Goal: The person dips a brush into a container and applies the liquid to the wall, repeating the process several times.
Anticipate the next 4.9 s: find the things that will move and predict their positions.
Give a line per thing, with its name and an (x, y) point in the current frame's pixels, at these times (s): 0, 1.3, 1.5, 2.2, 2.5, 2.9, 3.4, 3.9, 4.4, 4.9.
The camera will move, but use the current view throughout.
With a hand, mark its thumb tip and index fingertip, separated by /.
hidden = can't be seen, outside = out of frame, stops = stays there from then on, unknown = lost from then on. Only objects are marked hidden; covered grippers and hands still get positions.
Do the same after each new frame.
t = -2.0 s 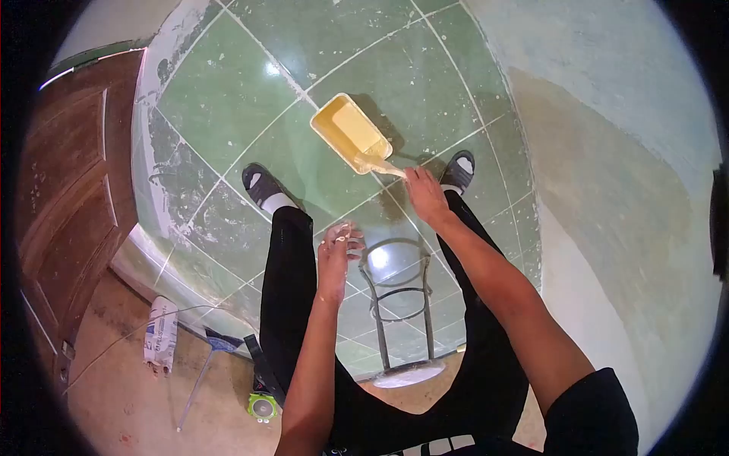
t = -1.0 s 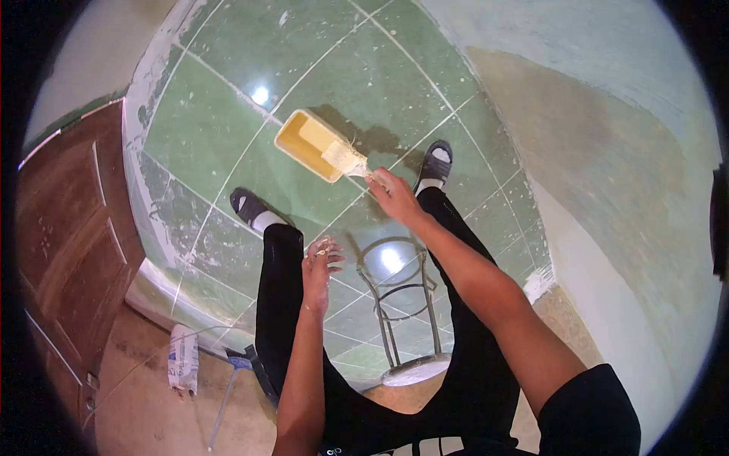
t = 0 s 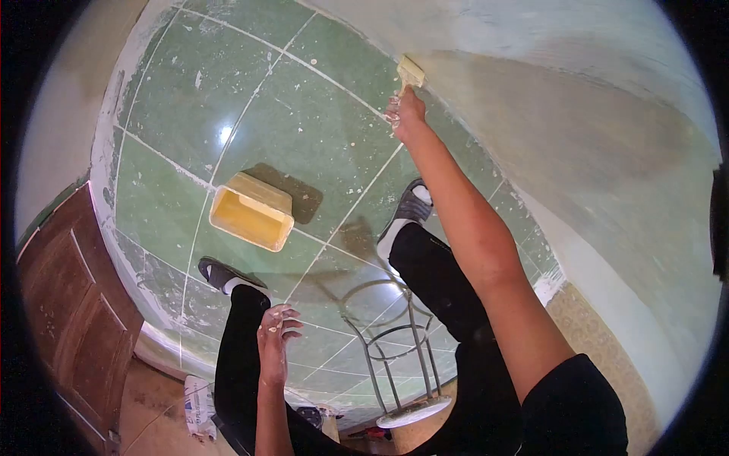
wide wooden paintbrush: (409, 79) (551, 82) hidden (642, 150) hidden (602, 135) hidden hidden (679, 128) (624, 147)
left hand: (277, 317)/(288, 307) (283, 412)/(292, 393) (289, 425)/(299, 404) (267, 429)/(277, 408) (277, 440)/(286, 417) (276, 431)/(286, 411) (278, 430)/(289, 409) (276, 435)/(287, 414) (267, 430)/(278, 410) (280, 436)/(292, 412)
right hand: (408, 82)/(392, 91) (532, 114)/(495, 130) (713, 198)/(694, 222) (628, 193)/(595, 213) unknown

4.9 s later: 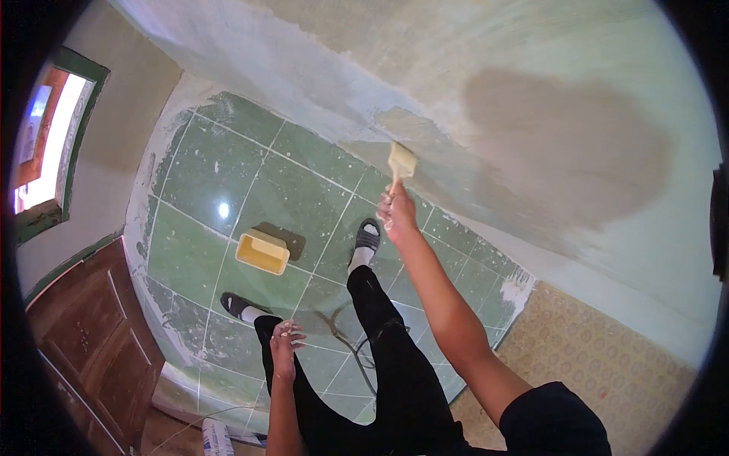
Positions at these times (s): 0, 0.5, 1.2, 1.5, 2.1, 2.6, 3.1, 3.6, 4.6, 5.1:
wide wooden paintbrush: (400, 169) (448, 158) (375, 156) (382, 158) (247, 259) (248, 257) (277, 261) (275, 262) (275, 262) (329, 193)
left hand: (287, 327)/(294, 322) (283, 328)/(290, 323) (289, 322)/(296, 319) (276, 316)/(282, 312) (241, 307)/(249, 302) (236, 310)/(245, 305) (242, 304)/(251, 300) (250, 301)/(260, 297) (255, 306)/(264, 302) (255, 333)/(263, 328)
right hand: (399, 177)/(387, 188) (433, 189)/(413, 194) (379, 163)/(368, 173) (375, 184)/(362, 190) (252, 264)/(254, 262) (254, 261)/(259, 260) (290, 272)/(291, 265) (291, 271)/(293, 266) (289, 268)/(292, 262) (324, 213)/(317, 214)

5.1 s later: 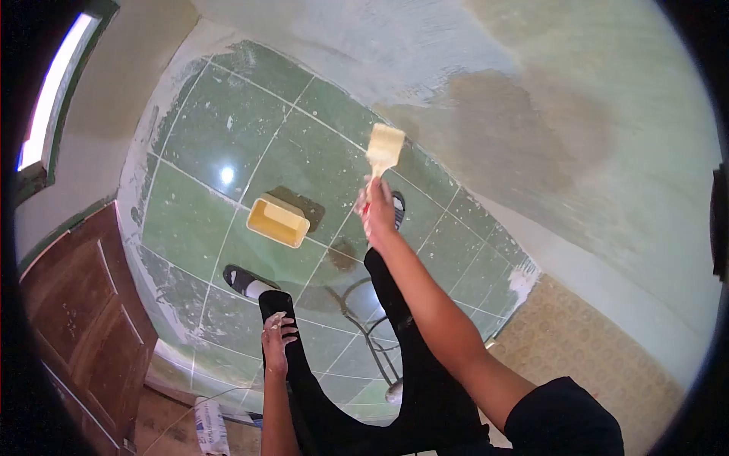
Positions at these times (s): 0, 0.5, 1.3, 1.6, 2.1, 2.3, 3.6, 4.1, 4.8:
wide wooden paintbrush: (383, 155) (441, 121) (469, 108) (406, 141) (485, 108) (542, 109) (470, 133) (399, 111) (518, 146)
left hand: (276, 320)/(284, 313) (304, 314)/(310, 307) (298, 326)/(303, 318) (321, 312)/(325, 307) (305, 325)/(311, 314) (250, 330)/(259, 312) (258, 121)/(255, 140) (279, 96)/(276, 131) (268, 110)/(262, 146)
right hand: (376, 178)/(365, 179) (432, 137)/(423, 137) (454, 127)/(444, 125) (401, 156)/(392, 161) (481, 136)/(464, 139) (538, 153)/(515, 149) (466, 143)/(454, 148) (392, 122)/(382, 123) (499, 158)/(482, 152)

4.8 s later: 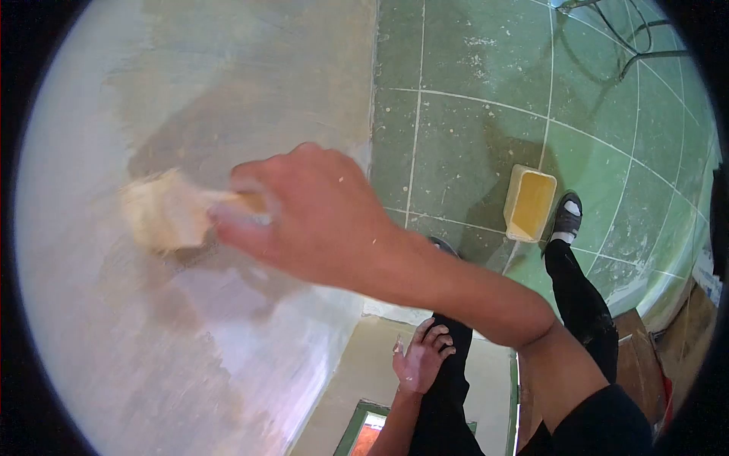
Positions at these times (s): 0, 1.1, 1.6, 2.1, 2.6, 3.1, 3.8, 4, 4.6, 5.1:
wide wooden paintbrush: (188, 209) (188, 214) (369, 153) (274, 202) (399, 170) (384, 140) (387, 131) (373, 135) (385, 119) (385, 106)
left hand: (396, 342)/(433, 322) (396, 335)/(434, 317) (386, 332)/(423, 311) (386, 332)/(424, 311) (392, 330)/(428, 311) (436, 273)/(449, 267) (426, 274)/(439, 265) (430, 270)/(441, 260) (434, 265)/(449, 255) (430, 264)/(446, 252)
right hand: (229, 213)/(261, 185) (228, 236)/(254, 209) (379, 160)/(393, 161) (307, 212)/(318, 200) (409, 174)/(420, 178) (395, 144)/(400, 143) (396, 132)/(406, 132) (377, 136)/(387, 136) (392, 121)/(399, 120) (392, 109)/(402, 106)

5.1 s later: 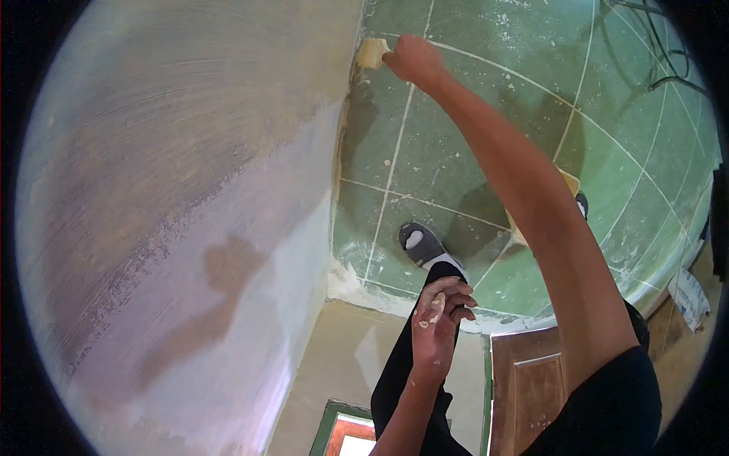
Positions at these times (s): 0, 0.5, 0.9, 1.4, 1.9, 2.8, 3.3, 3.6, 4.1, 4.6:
wide wooden paintbrush: (377, 52) (375, 52) (373, 68) (349, 105) (312, 117) (494, 202) (565, 215) (551, 198) (561, 215) (566, 221)
left hand: (435, 301)/(454, 277) (439, 300)/(457, 277) (444, 301)/(460, 278) (452, 295)/(467, 280) (460, 295)/(474, 288) (463, 320)/(462, 307) (476, 328)/(480, 318) (494, 322)/(496, 314) (493, 322)/(496, 314) (506, 328)/(506, 318)
right hand: (388, 57)/(401, 56) (385, 54)/(399, 51) (390, 76)/(404, 73) (368, 120)/(380, 126) (330, 139)/(345, 138) (513, 227)/(515, 223) (573, 229)/(577, 230) (552, 208)/(556, 207) (567, 229)/(571, 231) (578, 246)/(581, 236)

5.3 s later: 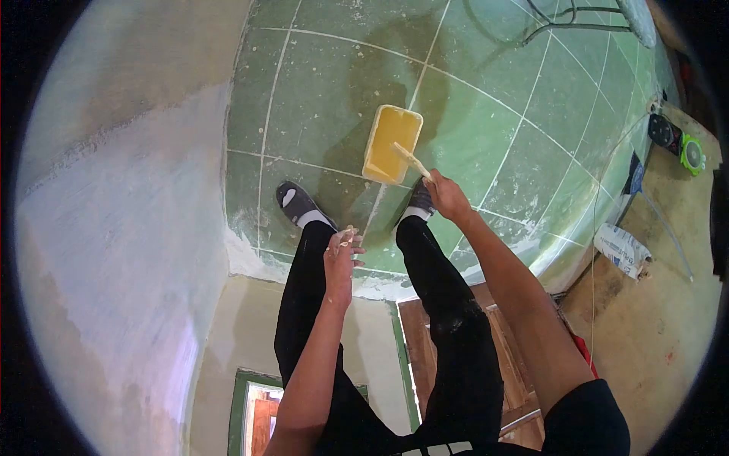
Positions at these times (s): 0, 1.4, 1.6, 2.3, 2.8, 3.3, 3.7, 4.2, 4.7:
wide wooden paintbrush: (412, 161) (409, 168) (409, 167) (262, 164) (55, 197) (77, 171) hidden (71, 179) (143, 133)
left hand: (348, 232)/(355, 230) (353, 233)/(361, 229) (354, 234)/(360, 230) (263, 326)/(271, 306) (203, 302)/(218, 290) (192, 312)/(208, 297) (187, 313)/(203, 299) (179, 304)/(197, 293) (184, 299)/(202, 288)
right hand: (428, 179)/(433, 178) (435, 187)/(434, 175) (436, 185)/(434, 176) (302, 198)/(308, 171) (63, 199)/(82, 191) (86, 185)/(106, 179) unknown

